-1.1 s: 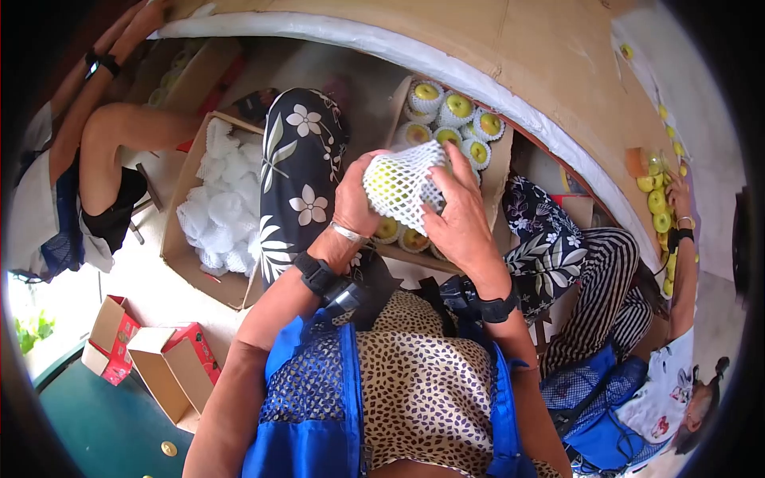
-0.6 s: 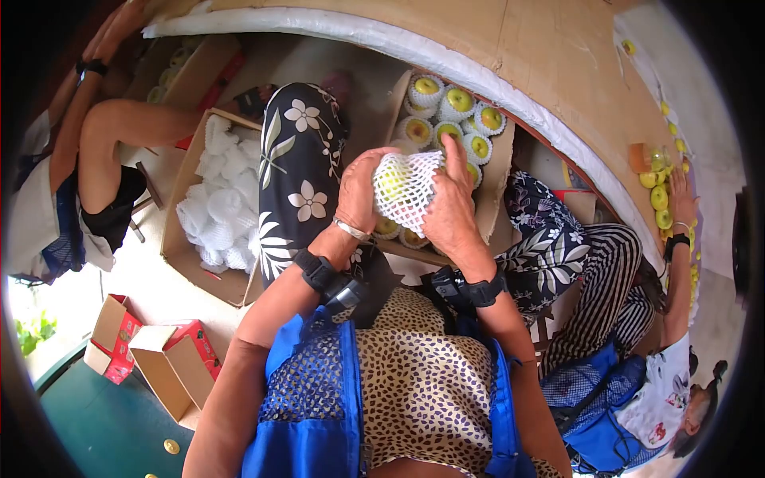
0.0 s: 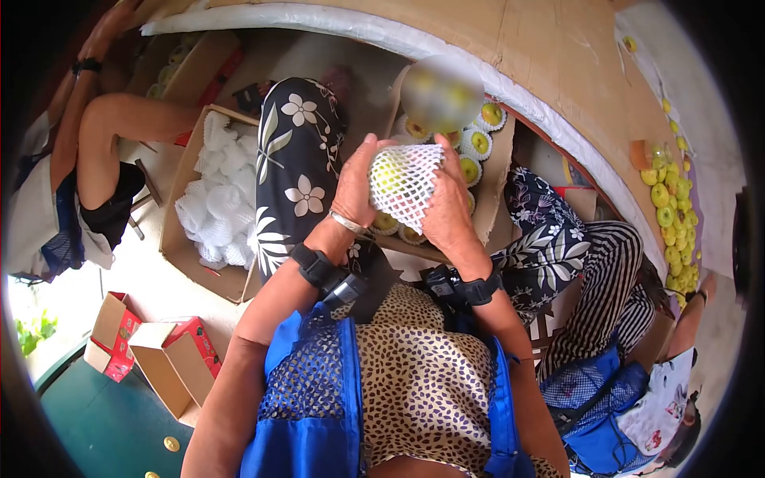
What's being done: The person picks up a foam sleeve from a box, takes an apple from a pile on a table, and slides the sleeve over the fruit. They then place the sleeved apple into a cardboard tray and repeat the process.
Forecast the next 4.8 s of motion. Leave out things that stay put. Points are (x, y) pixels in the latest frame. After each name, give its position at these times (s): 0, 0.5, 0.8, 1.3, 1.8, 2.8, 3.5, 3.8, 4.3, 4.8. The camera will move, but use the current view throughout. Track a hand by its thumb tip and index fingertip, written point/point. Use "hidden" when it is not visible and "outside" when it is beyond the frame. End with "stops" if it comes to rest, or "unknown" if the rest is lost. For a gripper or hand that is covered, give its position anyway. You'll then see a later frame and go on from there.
yellow-green apple: (394, 179) (404, 186) (413, 182) (407, 189) (386, 174) (387, 158) (412, 174) (405, 169) (408, 179) (405, 184)
white foam net sleeve: (405, 184) (413, 181) (405, 181) (402, 188) (390, 175) (384, 167) (411, 176) (405, 170) (408, 180) (404, 186)
left hand: (371, 141)/(398, 145) (395, 158)/(399, 156) (390, 156)/(402, 160) (389, 159)/(408, 149) (377, 159)/(384, 154) (352, 143)/(386, 133) (397, 151)/(408, 149) (410, 168)/(404, 144) (408, 180)/(410, 154) (404, 182)/(415, 173)
right hand: (401, 192)/(415, 159) (412, 194)/(424, 156) (399, 188)/(415, 154) (419, 174)/(424, 168) (418, 192)/(420, 168) (421, 196)/(442, 162) (400, 199)/(435, 140) (434, 171)/(445, 136) (440, 161)/(419, 150) (433, 162)/(405, 160)

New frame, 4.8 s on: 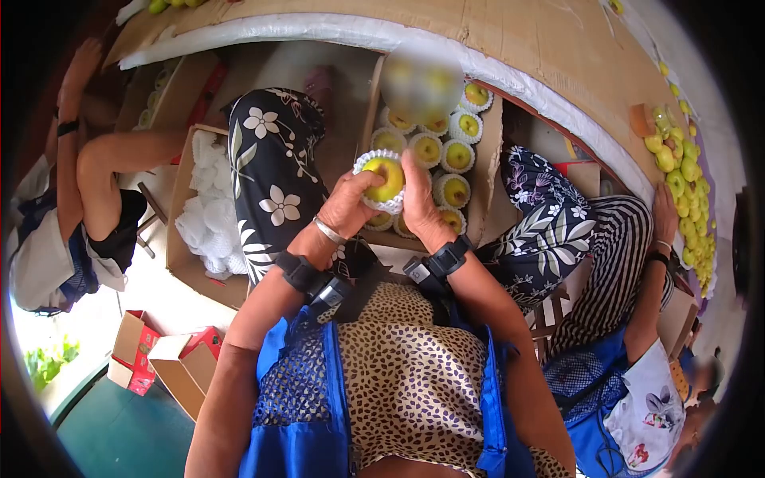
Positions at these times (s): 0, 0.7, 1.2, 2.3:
yellow-green apple: (382, 179) (380, 162) (377, 170) (398, 101)
white foam net sleeve: (381, 182) (379, 165) (376, 173) (397, 104)
left hand: (378, 178)/(392, 167) (347, 147)/(366, 148) (344, 157)/(360, 155) (369, 155)/(377, 148)
right hand: (408, 152)/(382, 154) (391, 169)/(383, 159) (391, 170)/(382, 165) (401, 104)/(404, 109)

